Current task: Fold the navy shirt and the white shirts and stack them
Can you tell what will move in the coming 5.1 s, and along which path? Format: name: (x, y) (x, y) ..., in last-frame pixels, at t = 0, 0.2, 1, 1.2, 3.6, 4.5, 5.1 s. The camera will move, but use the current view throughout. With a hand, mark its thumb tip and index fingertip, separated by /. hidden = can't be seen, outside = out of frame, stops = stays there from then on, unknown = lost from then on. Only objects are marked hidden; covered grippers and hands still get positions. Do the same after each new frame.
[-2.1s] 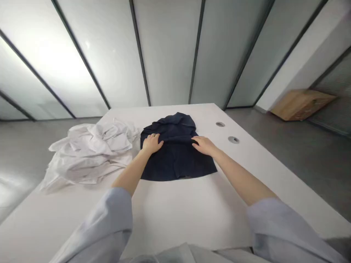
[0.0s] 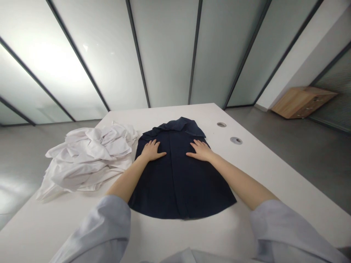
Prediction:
navy shirt: (177, 169) (177, 170) (180, 182) (179, 183) (181, 180) stops
left hand: (166, 154)/(159, 142) (166, 146)/(160, 139) (171, 153)/(167, 145) (172, 143)/(171, 139) (171, 150)/(165, 143) stops
right hand: (186, 154)/(190, 143) (185, 146)/(188, 140) (185, 149)/(186, 146) (186, 146)/(184, 147) (215, 133)/(216, 128) (209, 132)/(209, 126) (185, 146)/(185, 137)

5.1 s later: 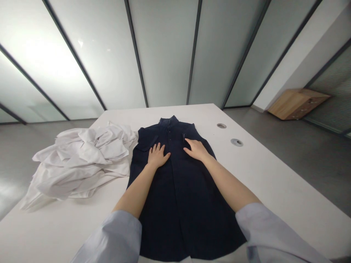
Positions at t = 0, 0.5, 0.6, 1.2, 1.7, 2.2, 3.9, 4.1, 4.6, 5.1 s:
right hand: (185, 148)/(184, 139) (194, 141)/(197, 140) (192, 139)/(195, 138) (182, 137)/(190, 131) (178, 151)/(180, 143) (182, 149)/(183, 145) stops

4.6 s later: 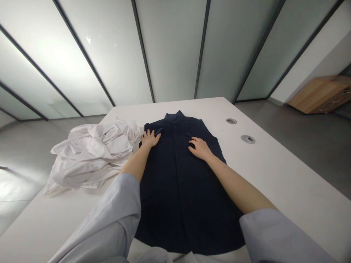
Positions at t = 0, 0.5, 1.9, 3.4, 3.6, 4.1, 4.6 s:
navy shirt: (181, 179) (179, 179) (180, 179) (183, 187) (183, 187) (182, 187) (182, 190)
left hand: (160, 134)/(153, 131) (160, 132)/(154, 128) (164, 141)/(156, 135) (166, 153)/(159, 144) (168, 145)/(161, 137) (170, 144)/(164, 137) (170, 150)/(165, 144)
right hand: (189, 147)/(188, 143) (189, 147)/(188, 143) (185, 145)/(191, 137) (189, 155)/(195, 145) (187, 146)/(192, 137) (185, 144)/(189, 137) (187, 151)/(191, 143)

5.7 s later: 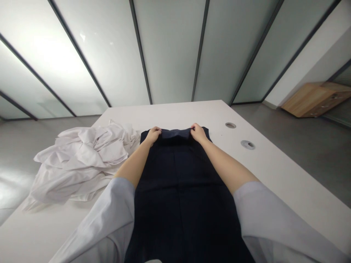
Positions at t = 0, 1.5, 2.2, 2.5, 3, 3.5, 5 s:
navy shirt: (181, 194) (182, 196) (182, 186) (182, 173) (181, 169) (181, 166) (178, 151)
left hand: (160, 133)/(162, 131) (169, 139)/(161, 133) (172, 151)/(163, 142) (170, 143)/(162, 135) (171, 154)/(160, 145) unknown
right hand: (192, 131)/(189, 129) (186, 137)/(188, 130) (186, 153)/(192, 143) (185, 143)/(190, 135) (189, 140)/(191, 133) (185, 150)/(190, 141) (194, 162)/(192, 155)

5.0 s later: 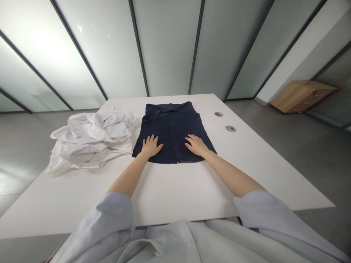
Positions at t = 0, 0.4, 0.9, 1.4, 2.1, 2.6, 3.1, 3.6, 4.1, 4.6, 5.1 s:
left hand: (162, 144)/(157, 137) (160, 147)/(158, 143) (174, 166)/(175, 147) (176, 164)/(173, 155) (175, 163)/(175, 156) (174, 152)/(173, 152) (164, 157)/(170, 151) (145, 150)/(153, 147) (139, 137)/(143, 139) (152, 110)/(151, 105) (158, 129)/(151, 125)
right hand: (185, 144)/(184, 138) (188, 144)/(188, 144) (187, 145)/(184, 146) (179, 162)/(176, 155) (178, 156)/(180, 158) (180, 157)/(179, 154) (185, 156)/(181, 154) (212, 150)/(202, 147) (221, 132)/(220, 134) (195, 109)/(194, 107) (193, 128)/(198, 124)

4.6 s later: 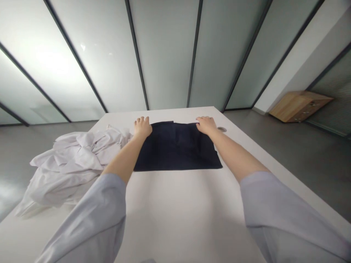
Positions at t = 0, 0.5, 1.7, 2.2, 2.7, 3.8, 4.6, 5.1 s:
navy shirt: (176, 147) (176, 152) (175, 156) (175, 156) (175, 157) (174, 156) (175, 160) (174, 164)
left hand: (151, 128)/(150, 123) (157, 148)/(150, 142) (152, 147)/(144, 142) (145, 144)/(138, 140) unknown
right hand: (197, 126)/(196, 123) (196, 146)/(200, 141) (203, 138)/(200, 137) (201, 138)/(203, 136) (201, 138)/(199, 139) (192, 143)/(197, 139) (185, 150)/(188, 146) (175, 142)/(176, 139)

